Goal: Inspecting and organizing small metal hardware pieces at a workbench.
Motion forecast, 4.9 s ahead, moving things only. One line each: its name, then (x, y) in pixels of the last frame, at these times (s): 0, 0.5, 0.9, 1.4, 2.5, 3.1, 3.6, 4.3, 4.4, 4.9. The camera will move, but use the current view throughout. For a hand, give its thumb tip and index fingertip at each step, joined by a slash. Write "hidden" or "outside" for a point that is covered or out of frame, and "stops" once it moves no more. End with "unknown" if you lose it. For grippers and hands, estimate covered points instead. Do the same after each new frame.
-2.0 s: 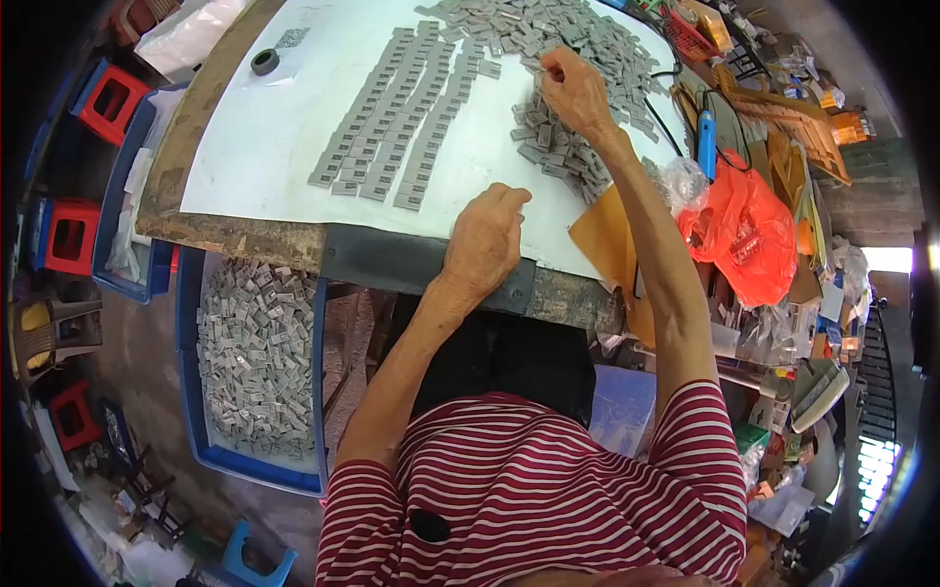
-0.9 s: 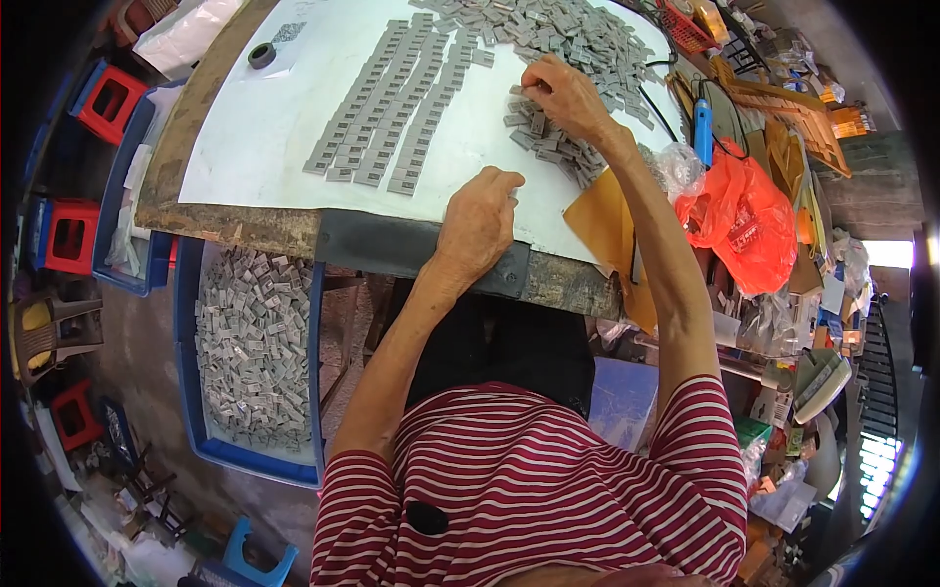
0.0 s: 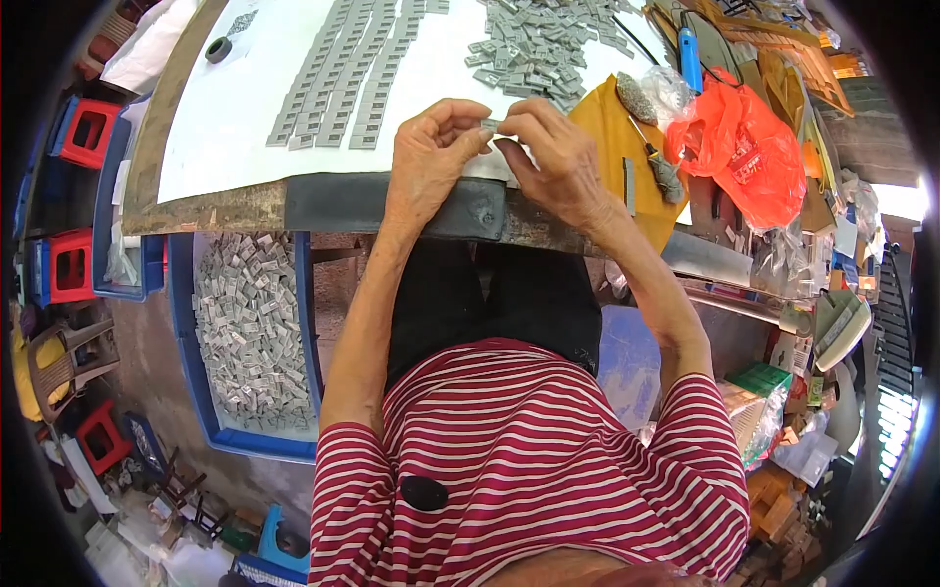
small gray rectangular hardware piece: (491, 126) (485, 125) (488, 147) (496, 146) (508, 145) (505, 145) (510, 151) (511, 158) (509, 157) (504, 155)
left hand: (488, 132)/(489, 115) (477, 130)/(483, 108) (481, 136)/(499, 123) (501, 151)/(505, 126) (506, 150)/(511, 132) (504, 155)/(512, 138) (508, 160)/(518, 143) (507, 163)/(520, 150) (506, 164)/(518, 149) (501, 161)/(511, 144)
right hand: (506, 142)/(511, 131) (632, 147)/(631, 139) (636, 160)/(637, 152) (632, 162)/(636, 158) (616, 140)/(611, 146) (554, 136)/(549, 136) (531, 153)/(531, 146) (529, 159)/(531, 152) (525, 159)/(528, 151) (523, 153)/(522, 153)

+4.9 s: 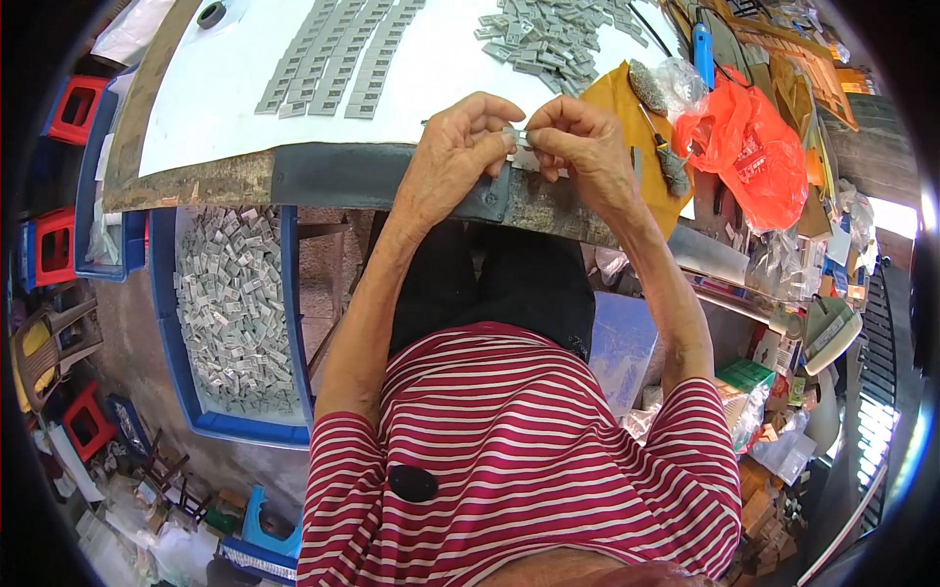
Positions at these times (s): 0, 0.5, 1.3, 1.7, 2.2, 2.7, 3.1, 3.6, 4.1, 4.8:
right hand: (533, 133)/(532, 133) (534, 133)/(532, 133) (531, 137)/(530, 136) (540, 122)/(528, 120) (541, 122)/(529, 117) (542, 118)/(530, 112) (536, 116)/(526, 114) (534, 112)/(522, 112) (541, 124)/(531, 108) (535, 139)/(527, 118)

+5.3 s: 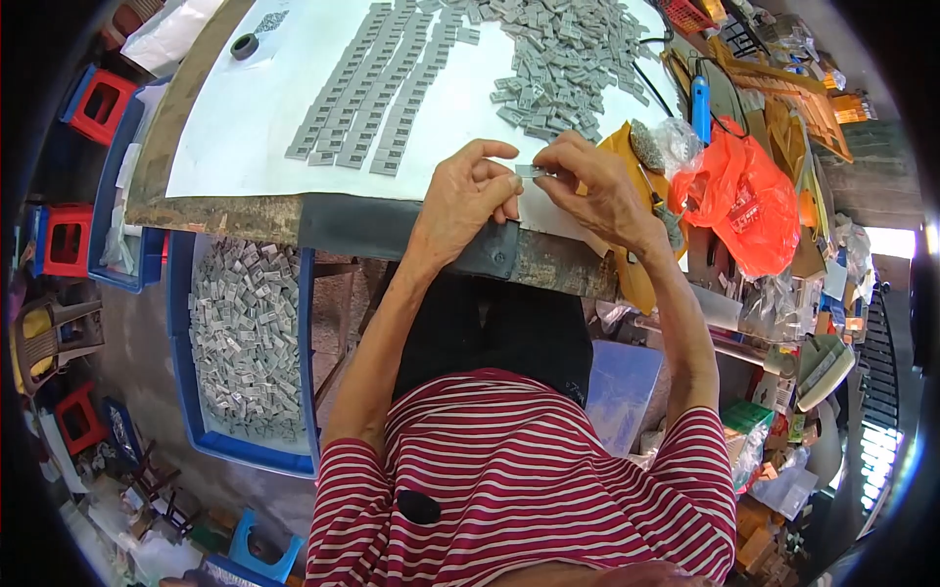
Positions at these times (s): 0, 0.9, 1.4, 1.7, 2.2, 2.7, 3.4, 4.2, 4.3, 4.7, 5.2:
small gray rectangular hardware piece: (530, 172) (473, 54) (472, 53) (470, 53) (467, 46) stops
small gray rectangular hardware piece: hidden hidden hidden hidden hidden hidden hidden (517, 99) (515, 114) (504, 146) (502, 153)
left hand: (518, 179)/(519, 162) (504, 167)/(504, 151) (504, 166)/(505, 151) (504, 168)/(507, 153) (506, 167)/(507, 153) (505, 167)/(508, 153) (503, 166)/(504, 152) (497, 150)/(492, 126) (495, 144)/(492, 117) (506, 156)/(503, 128) (498, 149)/(498, 141)
right hand: (546, 182)/(543, 164) (486, 58)/(488, 52) (485, 58)/(488, 49) (487, 55)/(488, 48) (484, 52)/(482, 46) (482, 49)/(480, 44) (515, 85)/(512, 80) (524, 94)/(518, 89) (525, 112)/(513, 110) (510, 141)/(500, 144) (642, 186)/(638, 180)

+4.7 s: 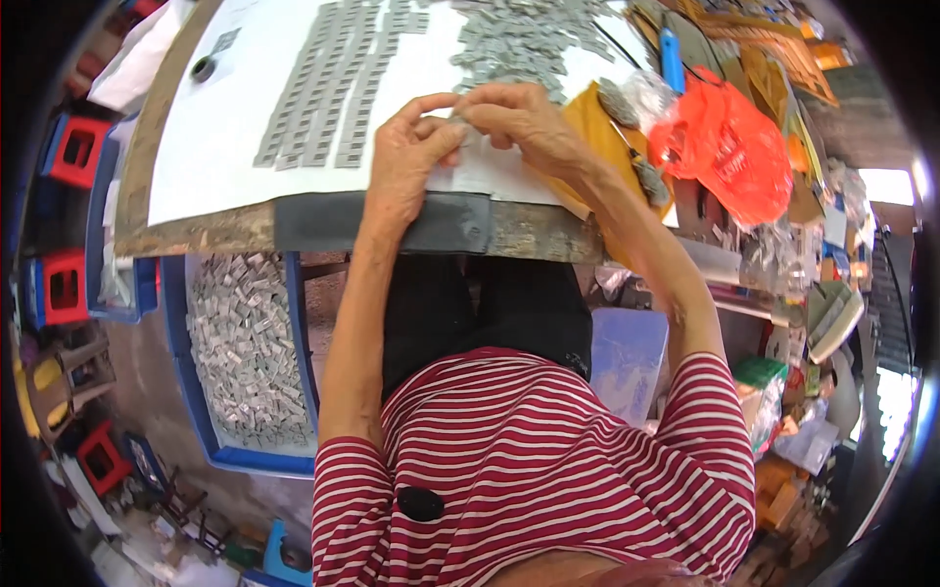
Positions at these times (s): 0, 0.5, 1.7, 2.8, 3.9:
left hand: (463, 131)/(458, 104) (455, 125)/(455, 118) (459, 129)/(458, 126) (464, 133)/(467, 120) (471, 141)/(481, 123)
right hand: (465, 115)/(457, 120) (614, 143)/(610, 138) (615, 167)/(616, 161) (547, 121)/(540, 122) (495, 123)/(489, 123)

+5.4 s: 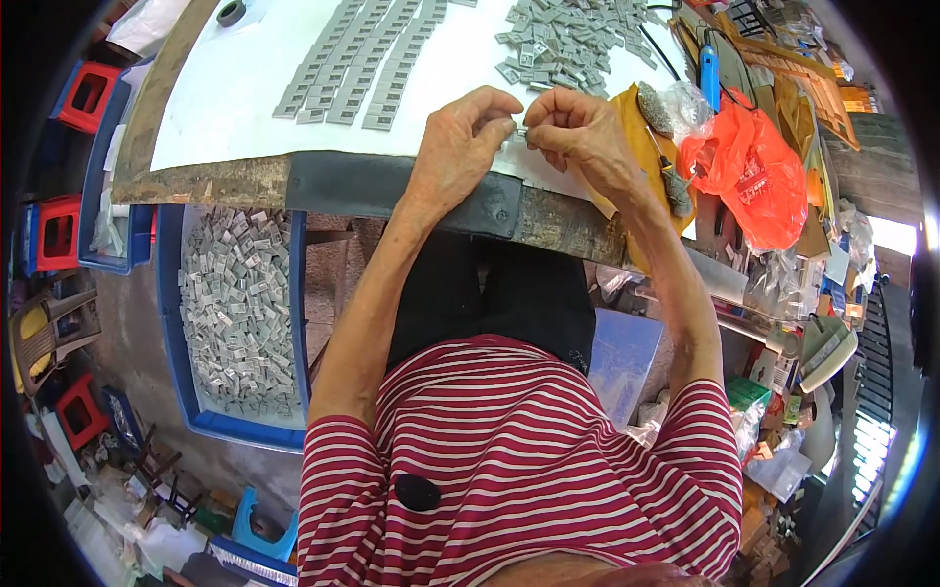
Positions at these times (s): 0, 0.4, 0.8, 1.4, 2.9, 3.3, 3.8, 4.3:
small gray rectangular hardware piece: (515, 128) (513, 133) (510, 136) (510, 136) (515, 126) (514, 55) (467, 13) (467, 13)
left hand: (511, 126)/(517, 116) (509, 126)/(517, 117) (510, 124)/(518, 114) (510, 125)/(517, 114) (502, 111)/(508, 108) (488, 99)/(492, 91) (496, 105)/(500, 95) (499, 112)/(502, 99)
right hand: (535, 137)/(530, 127) (530, 142)/(526, 133) (527, 136)/(525, 133) (529, 135)/(526, 131) (527, 138)/(524, 119) (525, 67)/(526, 55) (483, 19)/(486, 13) (485, 18)/(488, 13)

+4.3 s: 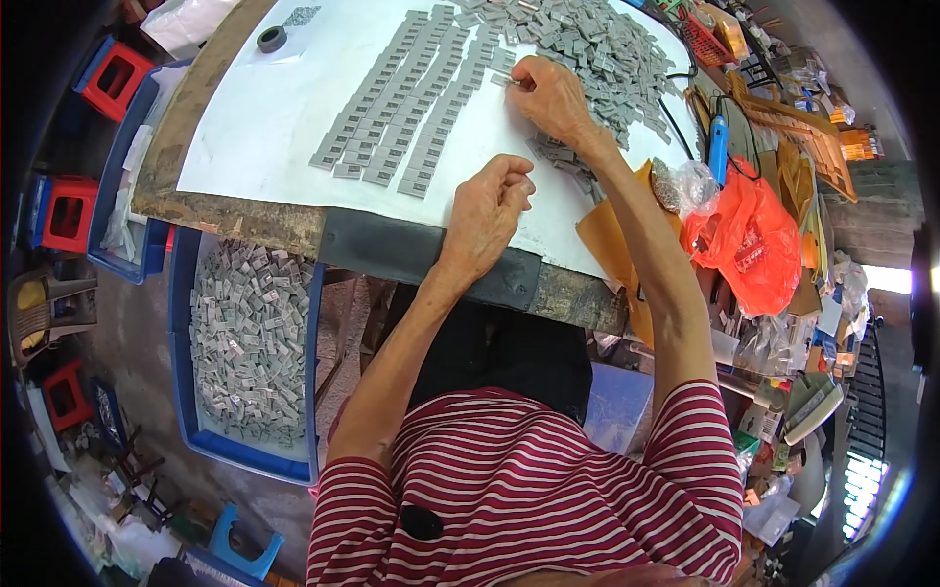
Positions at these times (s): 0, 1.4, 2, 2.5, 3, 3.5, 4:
small gray rectangular hardware piece: hidden hidden hidden hidden (540, 170) (541, 189) (534, 189)
left hand: (525, 187)/(528, 174) (527, 191)/(534, 177) (520, 189)/(530, 175) (520, 186)/(532, 174) (511, 174)/(513, 152) (529, 190)/(535, 180) (527, 190)/(531, 180)
right hand: (517, 84)/(520, 79) (526, 75)/(528, 70) (558, 130)/(559, 124) (540, 158)/(555, 149) (540, 172)/(550, 163) (552, 200)/(558, 187) (663, 243)/(665, 236)

